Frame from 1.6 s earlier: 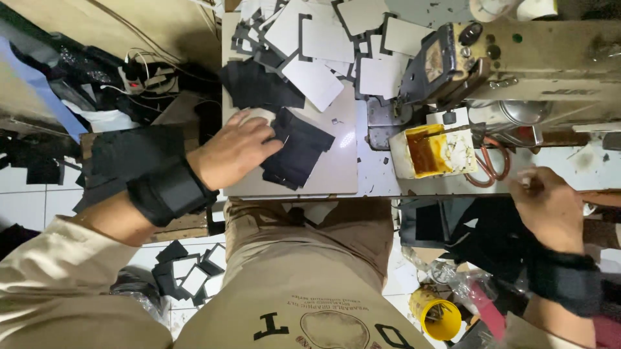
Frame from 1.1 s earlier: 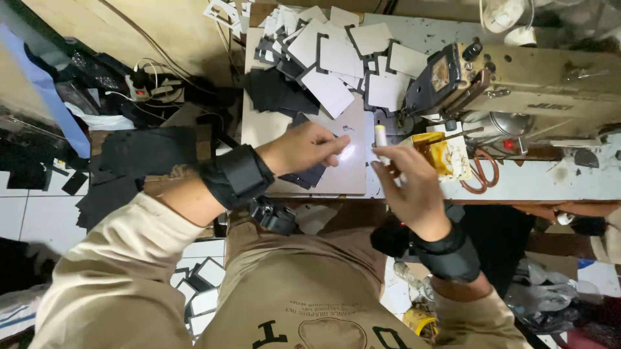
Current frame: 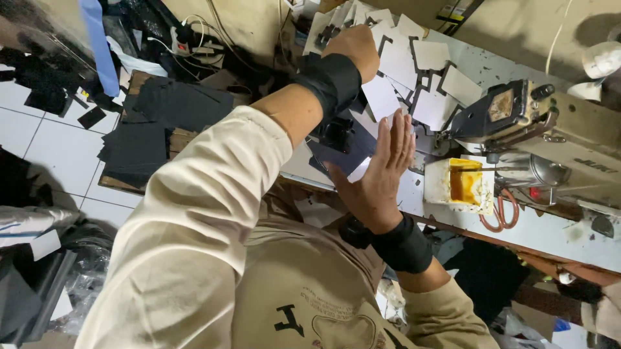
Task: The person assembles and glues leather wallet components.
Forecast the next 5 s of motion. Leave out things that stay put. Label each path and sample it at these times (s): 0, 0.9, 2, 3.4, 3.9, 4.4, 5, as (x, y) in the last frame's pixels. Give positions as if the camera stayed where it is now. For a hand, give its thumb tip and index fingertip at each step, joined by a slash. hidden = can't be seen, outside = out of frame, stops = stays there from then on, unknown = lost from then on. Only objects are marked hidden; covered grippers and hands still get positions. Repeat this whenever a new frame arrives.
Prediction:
left hand: (369, 49)/(362, 46) (369, 50)/(364, 52) (373, 48)/(371, 46) (378, 48)/(377, 50) (378, 51)/(377, 53) (381, 52)/(379, 53) (390, 78)/(388, 74)
right hand: (331, 162)/(387, 121) (335, 153)/(385, 110) (353, 151)/(391, 108) (368, 140)/(395, 109) (379, 133)/(400, 98) (375, 129)/(396, 95) (376, 129)/(399, 95)

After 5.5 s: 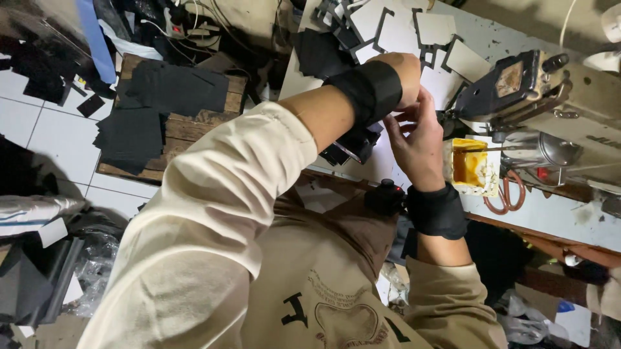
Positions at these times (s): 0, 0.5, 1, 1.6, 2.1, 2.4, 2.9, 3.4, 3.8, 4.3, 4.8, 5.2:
white glue applicator stick: hidden hidden hidden (509, 174) (483, 172) (481, 176) (492, 194) (562, 191) (452, 153) (439, 148) (440, 154) (481, 155)
black leather wallet panel: hidden hidden hidden (379, 130) (366, 131) (373, 132) (398, 119) (414, 130) (408, 157) (406, 159) (403, 148) (401, 117)
left hand: (404, 96)/(402, 90) (405, 110)/(400, 100) (414, 111)/(408, 107) (364, 142)/(354, 124) (349, 151)/(337, 114) (358, 143)/(348, 128) (373, 124)/(380, 103) (386, 128)/(391, 116) (390, 150)/(386, 155) (389, 153)/(386, 158) (382, 134)/(388, 134) (370, 120)/(376, 109)
right hand: (387, 116)/(410, 85) (385, 117)/(398, 107) (397, 115)/(404, 105) (510, 176)/(514, 170) (479, 173)/(481, 166) (480, 175)/(484, 167) (497, 192)/(500, 181) (577, 192)/(586, 181) (462, 158)/(465, 147) (445, 149)/(452, 139) (447, 158)/(451, 145) (492, 163)/(503, 153)

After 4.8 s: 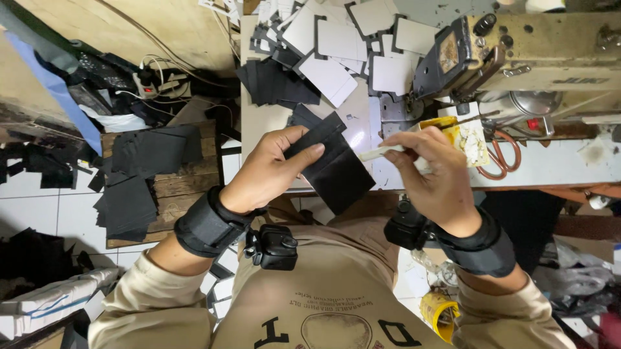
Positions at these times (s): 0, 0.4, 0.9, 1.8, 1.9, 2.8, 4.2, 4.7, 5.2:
white glue applicator stick: (382, 152) (413, 146) (558, 124) (354, 165) (353, 165) (438, 146) (444, 148) (457, 155) (473, 154)
black leather wallet panel: (331, 165) (326, 134) (322, 126) (336, 117) (336, 117) (273, 45) (301, 44) stops
black leather wallet panel: hidden hidden hidden hidden hidden (300, 145) (314, 135) stops
left hand: (321, 150)/(329, 147) (308, 139)/(311, 126) (304, 135)/(305, 117) (317, 130)/(322, 110) (316, 129)/(322, 112) (258, 40)/(256, 36) (298, 160)/(277, 128) (291, 142)/(285, 131) (306, 160)/(278, 135)
right hand: (391, 153)/(388, 141) (426, 151)/(433, 138) (566, 149)/(548, 156) (357, 171)/(365, 165) (357, 170)/(365, 164) (445, 153)/(453, 151) (445, 148)/(447, 142) (463, 151)/(467, 143) (469, 154)/(476, 145)

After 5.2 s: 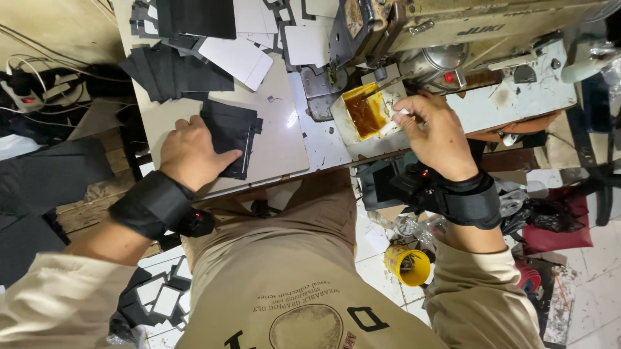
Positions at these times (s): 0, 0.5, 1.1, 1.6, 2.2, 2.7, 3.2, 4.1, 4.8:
white glue applicator stick: (401, 115) (499, 81) (422, 108) (337, 119) (315, 119) (315, 135) (380, 110) (311, 140) (343, 117)
black leather wallet panel: (229, 134) (231, 130) (219, 139) (249, 147) (251, 155) (245, 152) (232, 114) (243, 107) (233, 102)
left hand: (237, 155)/(198, 133) (239, 155)/(208, 142) (226, 146)/(204, 121) (259, 156)/(259, 122) (260, 165)/(259, 118) (250, 145)/(249, 115) (235, 129)/(216, 120) (252, 128)/(248, 123) (242, 120)/(237, 112)
right hand: (396, 117)/(402, 105) (514, 73)/(529, 65) (430, 100)/(440, 96) (349, 118)/(351, 103) (324, 118)/(326, 105) (323, 134)/(321, 121) (400, 112)/(407, 103) (322, 142)/(326, 136) (350, 122)/(356, 117)

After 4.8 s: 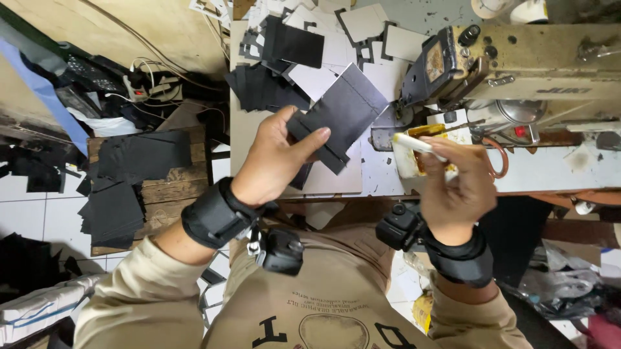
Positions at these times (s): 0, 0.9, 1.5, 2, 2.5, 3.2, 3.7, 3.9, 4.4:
white glue applicator stick: (419, 146) (462, 155) (438, 150) (434, 150) (390, 161) (384, 169) (446, 157) (409, 165) (382, 169)
black leather wallet panel: (340, 116) (321, 47) stops
black leather wallet panel: hidden (296, 154) (304, 156) (318, 159) (346, 185) (338, 186) (355, 141) (359, 129) (362, 124)
left hand: (326, 133)/(324, 125) (309, 42)/(287, 11) (290, 167)/(312, 126) (311, 146)/(312, 129) (342, 167)/(344, 159) (336, 167)/(340, 158) (334, 137)/(332, 116) (337, 127)/(331, 110) (338, 124)/(332, 111)
right hand: (424, 152)/(432, 149) (471, 161)/(478, 158) (452, 150)/(456, 141) (449, 149)/(448, 141) (401, 164)/(404, 153) (392, 169)/(395, 162) (462, 165)/(475, 157) (423, 170)/(431, 163) (389, 178)/(399, 174)

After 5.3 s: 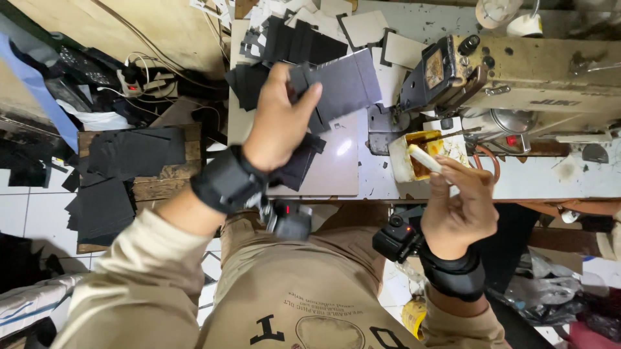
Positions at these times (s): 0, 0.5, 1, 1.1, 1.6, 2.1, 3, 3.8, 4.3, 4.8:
white glue applicator stick: (429, 161) (454, 168) (460, 175) (462, 171) (437, 161) (437, 162) (466, 163) (405, 168) (404, 175) (446, 170)
black leather wallet panel: (337, 89) (342, 49) (339, 59) stops
black leather wallet panel: (299, 163) (299, 163) (299, 163) (299, 163) (305, 158) (318, 151) (370, 171) (363, 192) (361, 187) (364, 147)
left hand: (319, 88)/(308, 75) (334, 35)/(322, 14) (308, 74)/(302, 54) (300, 138)/(303, 114) (287, 166)/(303, 133) (304, 151)/(301, 137) (349, 164)/(355, 159) (356, 182)/(364, 176) (353, 175)/(360, 173) (343, 142)/(347, 135)
right hand: (432, 170)/(442, 168) (461, 179)/(472, 174) (469, 183)/(476, 180) (470, 178)/(479, 170) (439, 161)/(442, 156) (438, 163)/(439, 156) (476, 160)/(474, 149) (417, 170)/(415, 159) (417, 175)/(414, 166) (464, 178)/(474, 173)

